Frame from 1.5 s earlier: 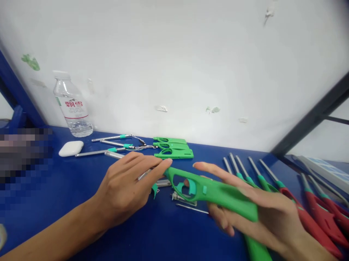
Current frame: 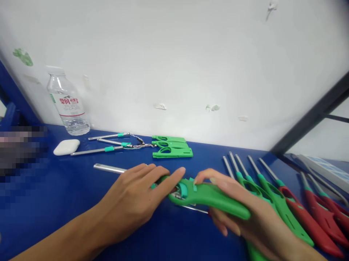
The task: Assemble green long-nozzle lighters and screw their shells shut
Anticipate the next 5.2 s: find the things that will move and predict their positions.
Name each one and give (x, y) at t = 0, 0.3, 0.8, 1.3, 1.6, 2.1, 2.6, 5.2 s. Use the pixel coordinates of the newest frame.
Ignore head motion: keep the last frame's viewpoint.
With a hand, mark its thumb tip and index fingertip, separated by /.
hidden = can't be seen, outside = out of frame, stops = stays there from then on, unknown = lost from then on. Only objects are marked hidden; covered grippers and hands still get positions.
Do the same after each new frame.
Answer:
green long-nozzle lighter: (183, 191) (168, 177) (160, 190) (158, 189) (158, 188) (155, 182) (151, 186) (150, 189)
left hand: (159, 181)/(182, 173) (154, 174)/(170, 167) (172, 196)/(178, 184) (172, 194)/(182, 181) (155, 186)/(184, 181) (164, 185)/(181, 170) (167, 191)/(172, 182) unknown
right hand: (211, 178)/(194, 187) (199, 184)/(192, 171) (197, 199)/(187, 187) (194, 195)/(186, 190) (194, 194)/(184, 191) (201, 179)/(188, 176) (221, 200)/(220, 200) (191, 206)/(186, 182)

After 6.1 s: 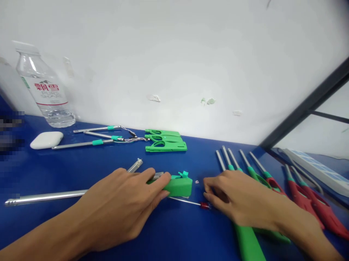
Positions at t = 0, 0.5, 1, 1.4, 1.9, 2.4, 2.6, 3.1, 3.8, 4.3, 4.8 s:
green long-nozzle lighter: (134, 190) (136, 193) (140, 193) (137, 187) (134, 193) (128, 213) (126, 218) (126, 225) stops
tiny metal screw: hidden hidden hidden hidden (199, 193) (196, 191) (193, 194) (186, 217) (183, 211) (181, 210) (181, 207)
left hand: (162, 188)/(168, 182) (166, 199)/(165, 185) (168, 201)/(169, 174) (164, 190)/(177, 169) (165, 191)/(167, 181) (165, 202)/(163, 218) (163, 206)/(157, 227) (169, 212)/(166, 225) (177, 211)/(175, 217) (172, 209)/(176, 216) (176, 201)/(179, 215)
right hand: (205, 192)/(217, 203) (205, 188)/(216, 202) (205, 191)/(212, 202) (202, 184)/(211, 196) (202, 189)/(200, 195) (200, 183)/(200, 193) (197, 187)/(196, 196) (189, 209)/(185, 220) (187, 203)/(184, 214) (178, 206)/(183, 213) (180, 205)/(180, 213)

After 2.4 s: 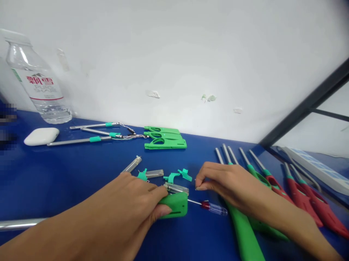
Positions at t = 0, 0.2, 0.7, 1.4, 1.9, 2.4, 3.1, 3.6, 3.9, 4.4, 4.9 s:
green long-nozzle lighter: (125, 212) (123, 217) (123, 223) (122, 223) (124, 223) (125, 223) (124, 222) (123, 223) (126, 223) (130, 223) (133, 221)
tiny metal screw: (196, 189) (192, 192) (185, 215) (182, 209) (180, 208) (180, 205) (181, 201) (179, 201) hidden hidden hidden
left hand: (163, 200)/(162, 216) (161, 204)/(156, 225) (168, 210)/(164, 223) (176, 209)/(174, 216) (171, 207)/(175, 214) (175, 199)/(178, 213) (173, 196)/(177, 207) (170, 196)/(175, 203) (173, 197)/(173, 208) (177, 203)/(178, 211) (183, 202)/(181, 209)
right hand: (199, 181)/(199, 191) (196, 185)/(195, 194) (188, 207)/(184, 218) (186, 201)/(183, 212) (177, 204)/(182, 212) (179, 203)/(179, 211) (178, 198)/(178, 209) (179, 200)/(177, 211) (187, 188)/(178, 194) (189, 193)/(181, 205) (189, 196)/(181, 209)

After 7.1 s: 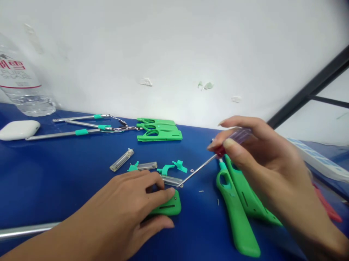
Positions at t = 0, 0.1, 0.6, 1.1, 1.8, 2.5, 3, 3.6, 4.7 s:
small screwdriver with red and clear handle: (215, 156) (213, 161) (199, 175) (198, 174) (198, 184) (196, 187) (198, 183) (202, 193) hidden
tiny metal screw: hidden hidden (178, 197) (178, 196) (182, 204) (182, 204) (182, 204) (182, 204) hidden
left hand: (170, 217)/(173, 208) (171, 215)/(173, 207) (172, 215)/(177, 203) (172, 216)/(176, 205) (173, 215)/(185, 211) (174, 211)/(185, 213) (172, 215)/(186, 214) (168, 215)/(183, 216) (168, 219)/(182, 214)
right hand: (217, 143)/(218, 128) (216, 147)/(213, 129) (201, 163)/(195, 147) (197, 170)/(193, 152) (203, 179)/(195, 148) (200, 182)/(192, 151) (203, 173)/(195, 150) (211, 189)/(217, 189) unknown

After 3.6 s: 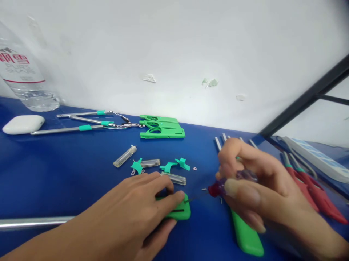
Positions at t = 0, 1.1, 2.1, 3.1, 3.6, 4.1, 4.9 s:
small screwdriver with red and clear handle: (212, 191) hidden (205, 185) (208, 189) (208, 194) (198, 165) (192, 147)

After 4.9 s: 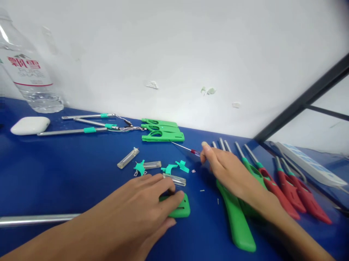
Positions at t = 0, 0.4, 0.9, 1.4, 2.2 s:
green long-nozzle lighter: (128, 212) (132, 207) (128, 172) (127, 166) (128, 208)
small screwdriver with red and clear handle: (191, 151) (187, 156) stops
left hand: (174, 215)/(183, 209) (169, 209)/(187, 201) (168, 203)/(195, 192) (159, 196)/(186, 190) (174, 211)/(179, 196)
right hand: (202, 143)/(204, 166) (201, 146)/(202, 166) (198, 155)/(187, 185) (197, 156)/(189, 183) (204, 194)/(203, 194)

